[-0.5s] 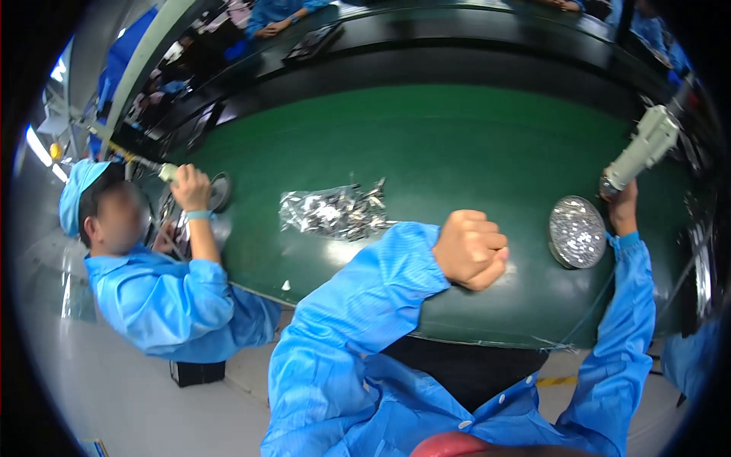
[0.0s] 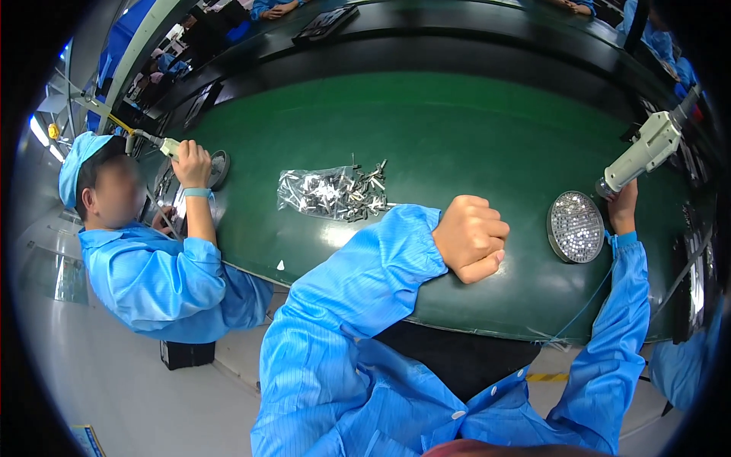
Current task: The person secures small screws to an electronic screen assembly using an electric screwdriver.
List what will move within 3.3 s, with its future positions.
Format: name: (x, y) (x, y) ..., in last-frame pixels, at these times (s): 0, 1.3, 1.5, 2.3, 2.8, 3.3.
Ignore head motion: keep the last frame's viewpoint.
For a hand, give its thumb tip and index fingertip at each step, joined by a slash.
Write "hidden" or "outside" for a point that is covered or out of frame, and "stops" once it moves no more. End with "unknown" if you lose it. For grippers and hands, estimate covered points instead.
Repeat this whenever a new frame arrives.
left hand: (493, 256)/(479, 251) (132, 164)/(137, 152) (134, 173)/(140, 167) (478, 207)/(498, 188) (525, 262)/(495, 255) (500, 260)/(487, 258)
right hand: (627, 164)/(613, 166) (625, 156)/(618, 192) (619, 146)/(611, 183) (618, 160)/(608, 177) (625, 158)/(614, 187) (630, 159)/(616, 185)

